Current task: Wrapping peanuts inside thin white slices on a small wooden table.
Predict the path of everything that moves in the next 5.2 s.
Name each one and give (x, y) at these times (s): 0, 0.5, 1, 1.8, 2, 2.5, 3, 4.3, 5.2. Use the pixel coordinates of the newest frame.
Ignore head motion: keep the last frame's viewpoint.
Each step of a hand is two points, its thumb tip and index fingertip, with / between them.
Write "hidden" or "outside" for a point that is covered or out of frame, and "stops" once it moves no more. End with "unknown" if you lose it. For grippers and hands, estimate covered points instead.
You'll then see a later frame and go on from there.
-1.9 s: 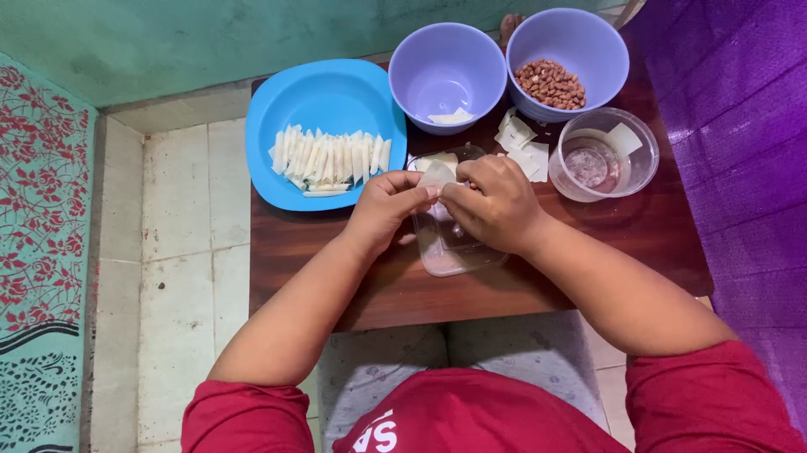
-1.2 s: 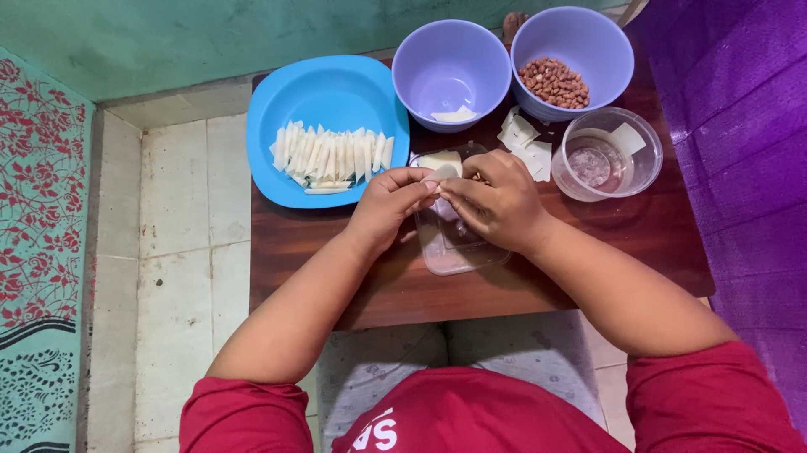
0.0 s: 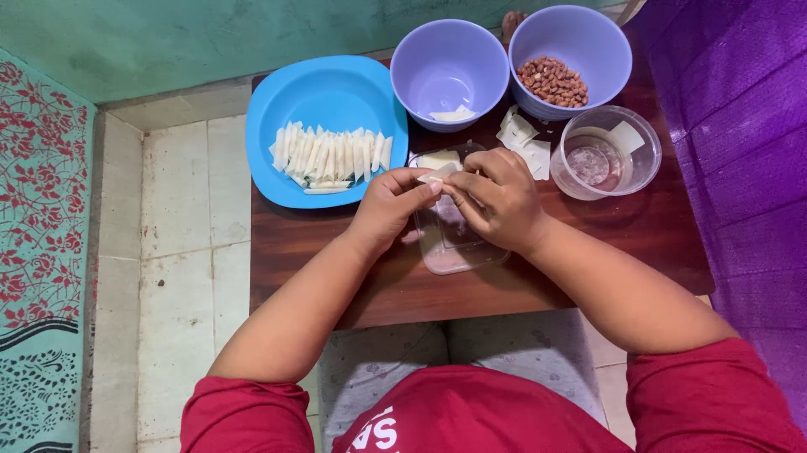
right hand: (450, 183)/(449, 182) (450, 182)/(450, 180) (458, 181)/(446, 173) (443, 192)/(445, 160) (439, 194)/(442, 177) (447, 186)/(442, 180) (447, 186)/(438, 183) (448, 187)/(447, 179) (452, 184)/(458, 145)

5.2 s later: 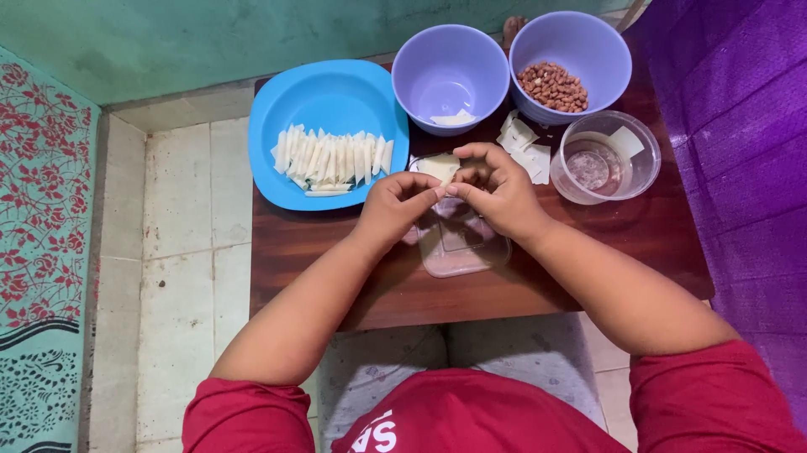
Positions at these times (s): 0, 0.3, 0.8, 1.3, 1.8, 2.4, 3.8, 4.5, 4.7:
left hand: (438, 193)/(441, 186) (436, 193)/(440, 187) (442, 197)/(442, 186) (364, 158)/(361, 155) (371, 163)/(367, 167) (368, 162)/(363, 168) (428, 186)/(426, 182) (431, 179)/(431, 172) (439, 187)/(432, 149)
right hand: (451, 187)/(457, 148) (450, 191)/(457, 149) (447, 191)/(459, 147) (449, 192)/(454, 151) (445, 196)/(446, 158) (446, 194)/(445, 164) (449, 184)/(453, 175) (454, 175)/(453, 176) (455, 169)/(460, 181)

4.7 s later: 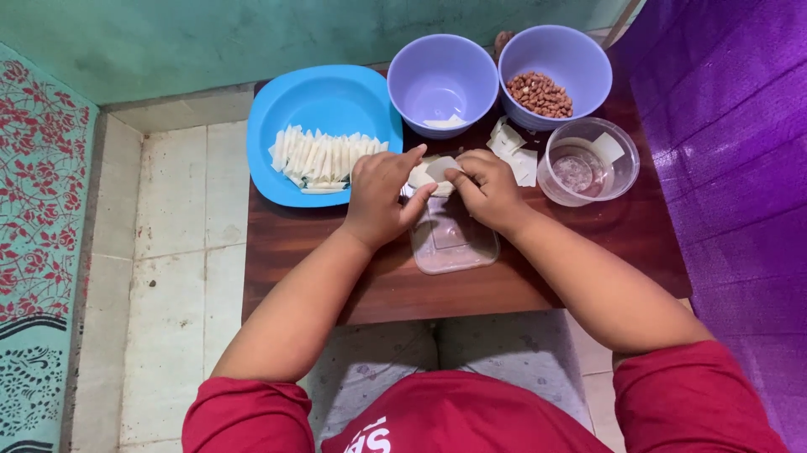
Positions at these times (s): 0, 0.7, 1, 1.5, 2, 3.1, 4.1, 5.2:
thin white wrapper slice: (443, 170) (443, 177) (437, 185) (423, 166) (435, 181) (439, 184) (435, 176) (432, 173)
left hand: (431, 186)/(425, 148) (435, 195)/(426, 192) (428, 182)/(431, 178) (423, 180)/(426, 175) (432, 193)/(437, 185) (436, 193)/(441, 188) (433, 193)/(436, 176) (439, 195)/(440, 177)
right hand: (447, 170)/(451, 181) (456, 163)/(457, 179) (443, 181)/(445, 187) (469, 160)/(467, 154) (488, 186)/(468, 170) (473, 201)/(478, 199) (472, 204)/(472, 200) (441, 193)/(436, 186)

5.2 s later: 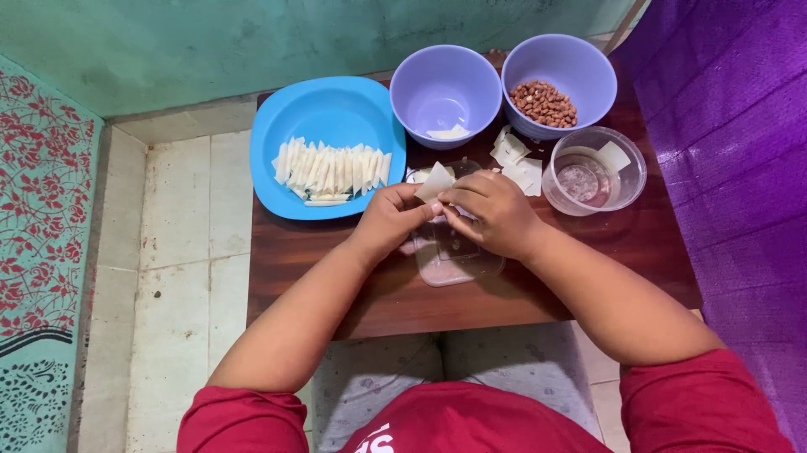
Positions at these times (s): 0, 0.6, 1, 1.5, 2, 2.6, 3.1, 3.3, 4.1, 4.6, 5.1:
right hand: (444, 204)/(439, 198) (441, 203)/(439, 198) (440, 200)/(440, 196) (439, 196)/(439, 193) (439, 198)/(439, 192) (438, 198)/(439, 195) (439, 200)/(437, 198) (438, 199)/(437, 198) (435, 200)/(439, 200) (440, 200)/(443, 193) (444, 197)/(449, 181)

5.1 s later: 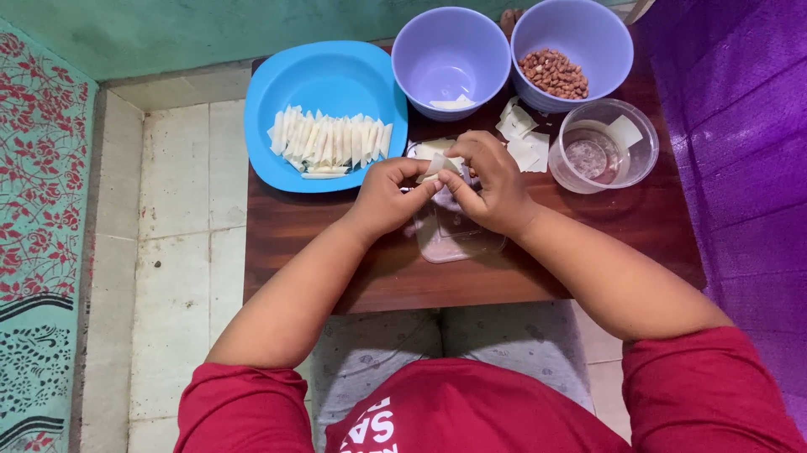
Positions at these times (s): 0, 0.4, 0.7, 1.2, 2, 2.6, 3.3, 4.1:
thin white wrapper slice: (439, 167) (435, 173) (437, 183) (429, 182) (432, 161) (432, 158) (431, 169) (439, 158)
left hand: (441, 181)/(441, 164) (440, 183)/(442, 173) (441, 191)/(445, 183) (436, 184)/(442, 181) (431, 168)/(434, 164) (430, 166)/(433, 161) (434, 170)/(435, 160) (440, 163)/(436, 155)
right hand: (444, 171)/(449, 153) (454, 169)/(445, 140) (450, 169)/(447, 137) (442, 192)/(440, 151) (454, 167)/(464, 141) (435, 183)/(444, 147) (443, 173)/(444, 170) (444, 168)/(439, 164)

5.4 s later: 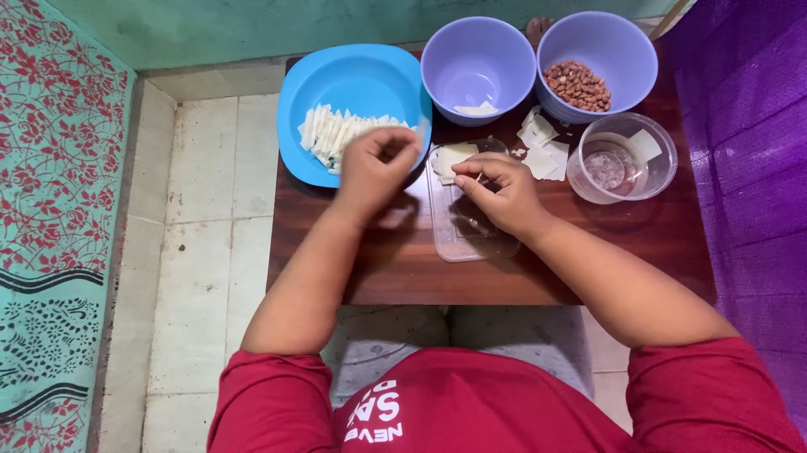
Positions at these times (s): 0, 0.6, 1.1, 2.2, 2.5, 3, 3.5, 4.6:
thin white wrapper slice: (455, 159) (455, 159) (455, 159) (455, 159) (458, 162) (472, 180) (464, 176) (446, 152)
left hand: (418, 146)/(420, 138) (383, 152)/(378, 149) (386, 149)/(380, 145) (453, 182)/(455, 175) (446, 177)/(447, 162) (463, 180)/(455, 145) (463, 189)/(458, 154) (450, 172)/(448, 155)
right hand: (458, 177)/(456, 168) (459, 178)/(456, 169) (459, 177)/(454, 170) (469, 179)/(469, 164) (469, 168)/(470, 164) (479, 160)/(478, 180) (471, 176)/(470, 167) (490, 151)/(488, 143)

